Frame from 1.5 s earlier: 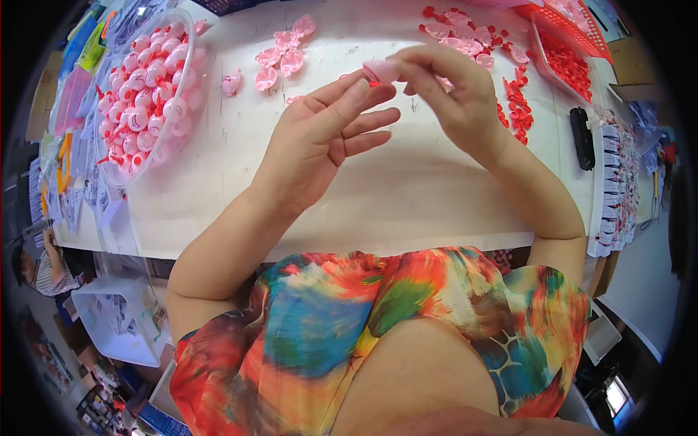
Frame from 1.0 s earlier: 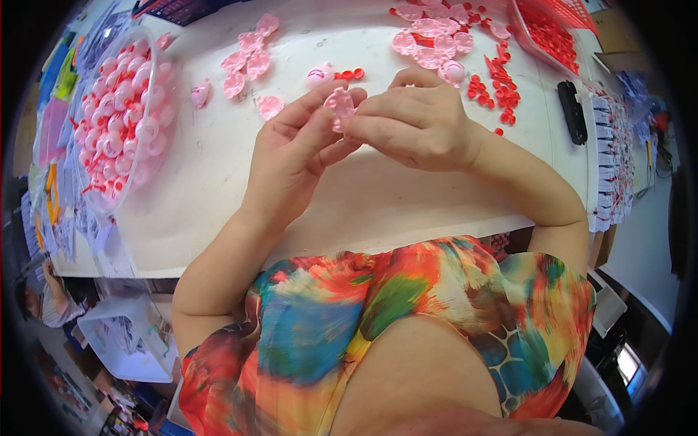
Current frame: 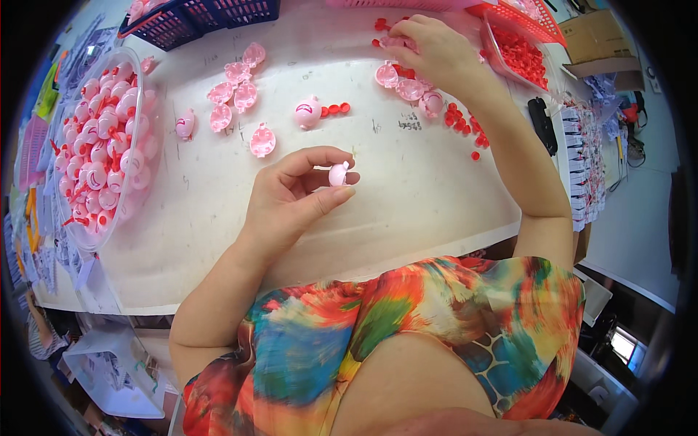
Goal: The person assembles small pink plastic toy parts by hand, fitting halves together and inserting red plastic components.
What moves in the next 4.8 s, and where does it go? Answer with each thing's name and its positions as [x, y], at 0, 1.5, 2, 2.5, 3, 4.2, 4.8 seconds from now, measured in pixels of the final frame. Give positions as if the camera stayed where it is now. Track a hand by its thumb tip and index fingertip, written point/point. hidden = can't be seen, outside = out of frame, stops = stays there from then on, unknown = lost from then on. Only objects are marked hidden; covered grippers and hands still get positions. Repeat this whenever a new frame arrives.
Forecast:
pink half shell with printed grin: [339, 173] hidden [218, 123] [256, 104] [286, 120] [284, 120] [277, 119]
left hand: [346, 193]/[346, 159] [156, 96]/[156, 72] [210, 130]/[210, 95] [267, 114]/[265, 81] [299, 136]/[293, 111] [296, 132]/[292, 103] [290, 132]/[287, 103]
right hand: [392, 43]/[398, 34] [328, 82]/[318, 60] outside outside outside outside [355, 83]/[345, 44]

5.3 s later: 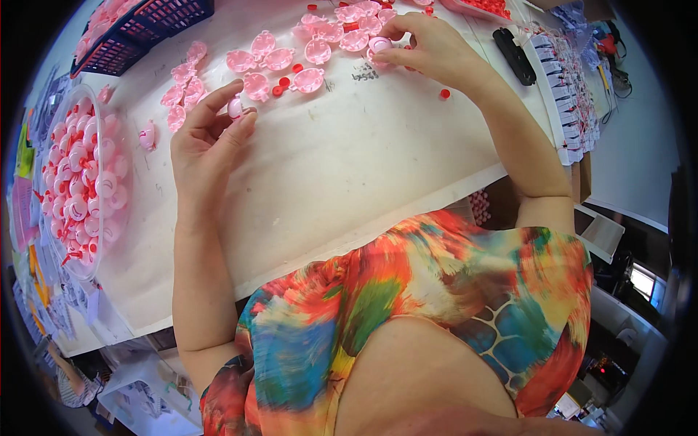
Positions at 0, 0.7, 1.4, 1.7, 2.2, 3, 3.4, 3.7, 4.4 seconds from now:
pink half shell with printed grin: [236, 107] [242, 109] [247, 107] [248, 108] [242, 103] [257, 113] [264, 117] stops
pink half shell with printed curve: [380, 51] [389, 49] [365, 48] [341, 60] [352, 125] [278, 107] [281, 113] [282, 116] [285, 110]
left hand: [250, 118]/[241, 89] [252, 116]/[249, 87] [253, 115]/[254, 84] [253, 115]/[255, 87] [249, 110]/[247, 81] [270, 127]/[256, 87] [279, 137]/[262, 90] stops
right hand: [379, 56]/[389, 41] [389, 42]/[388, 36] [368, 32]/[367, 34] [351, 39]/[337, 44] [369, 115]/[370, 100] [288, 109]/[271, 92] [289, 116]/[277, 102] [291, 119]/[278, 102] [301, 99]/[287, 96]

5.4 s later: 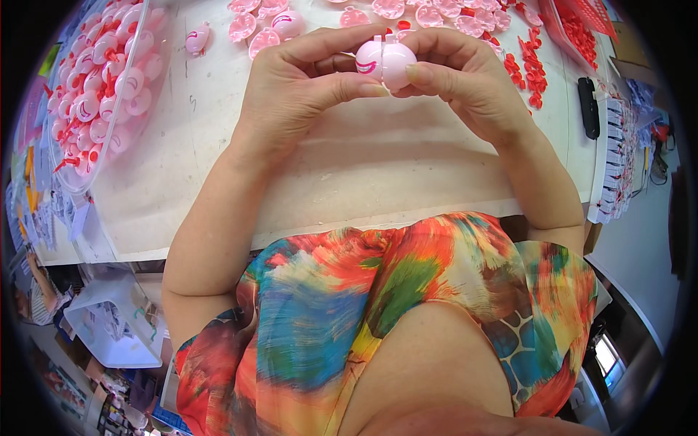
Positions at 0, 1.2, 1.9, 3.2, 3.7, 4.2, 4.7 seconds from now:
left hand: [374, 89]/[374, 30] [376, 90]/[378, 34] [380, 96]/[381, 40] [387, 107]/[377, 41] [384, 89]/[380, 45] [372, 70]/[376, 45] [362, 66]/[364, 43]
right hand: [415, 71]/[395, 52] [420, 78]/[402, 57] [412, 82]/[393, 67] [411, 79]/[386, 66] [406, 70]/[379, 67] [403, 61]/[380, 65] [414, 45]/[386, 62]

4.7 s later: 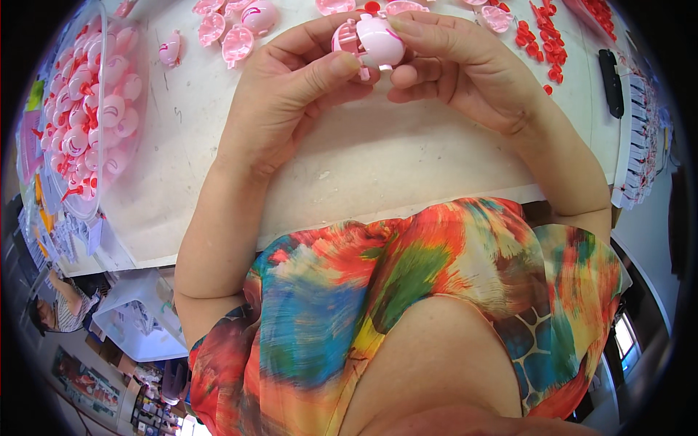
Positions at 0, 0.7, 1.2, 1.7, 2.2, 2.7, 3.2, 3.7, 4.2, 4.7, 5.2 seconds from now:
pink half shell with printed grin: [346, 41] [341, 39] [345, 43] [349, 45] [317, 32] [324, 36] [326, 40] [330, 41] [325, 37] [330, 40] [336, 46]
pink half shell with printed curve: [380, 43] [366, 46] [374, 45] [378, 44] [392, 23] [399, 15] [397, 20] [388, 19] [380, 16] [379, 35] [381, 25]
left hand: [346, 51]/[351, 21] [341, 49]/[347, 19] [352, 62]/[343, 15] [357, 68]/[346, 18] [344, 54]/[329, 6] [344, 57]/[332, 9] [351, 63]/[335, 6] [347, 63]/[335, 6] [346, 57]/[334, 3] [353, 62]/[339, 6] [360, 68]/[344, 11]
right hand: [405, 19]/[376, 41] [385, 42]/[372, 32] [391, 44]/[369, 38] [394, 35]/[368, 38] [425, 2]/[385, 8] outside/[390, 6] outside outside [429, 3]/[391, 4] [421, 12]/[384, 12] [402, 33]/[382, 12]

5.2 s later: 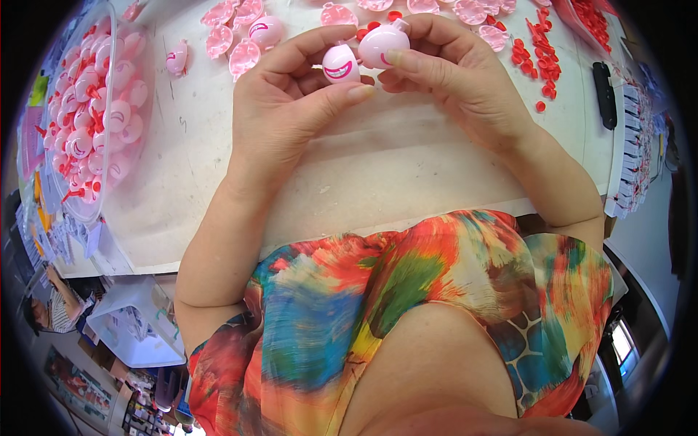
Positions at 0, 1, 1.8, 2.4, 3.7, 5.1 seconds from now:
pink half shell with printed grin: [340, 65] [354, 65] [271, 26] [303, 37] [118, 40] [299, 30]
pink half shell with printed curve: [384, 47] [381, 68] [378, 112] [378, 106] stops
pink half shell: [402, 29] [402, 29] [402, 29] [394, 35] [431, 42] [431, 42]
left hand: [362, 88]/[348, 31] [370, 93]/[361, 39] [284, 34]/[280, 2] [309, 44]/[312, 10] [117, 51]/[121, 23] [302, 40]/[302, 3]
right hand: [404, 55]/[384, 33] [403, 56]/[371, 49] [391, 120]/[393, 103] [417, 42]/[411, 30] outside outside

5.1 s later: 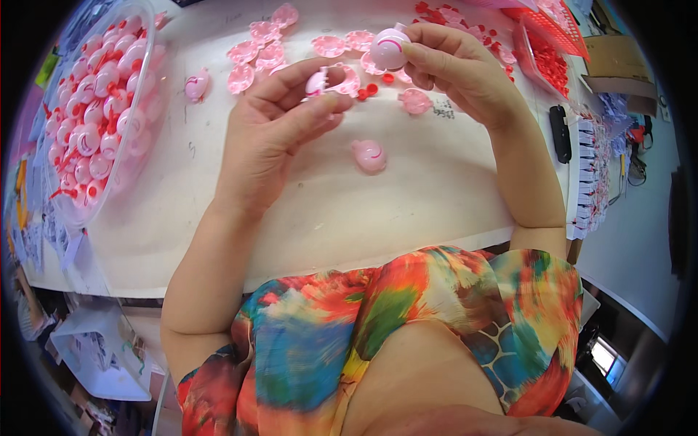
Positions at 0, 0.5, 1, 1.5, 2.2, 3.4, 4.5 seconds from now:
pink half shell with printed grin: [318, 83] [332, 95] [283, 66] [308, 81] [346, 107] [351, 113] [334, 99]
pink half shell with printed curve: [389, 49] [359, 88] [400, 162] [406, 156] [375, 105] [374, 116] hidden
left hand: [322, 93]/[322, 60] [342, 109]/[343, 70] [298, 69]/[297, 42] [309, 75]/[309, 42] [359, 123]/[361, 86] [360, 132]/[355, 87] [346, 108]/[328, 61]
right hand: [407, 52]/[386, 49] [371, 94]/[362, 64] [414, 108]/[404, 90] [420, 163]/[417, 149] [380, 112]/[374, 98] [392, 121]/[374, 104] [393, 102]/[383, 89]

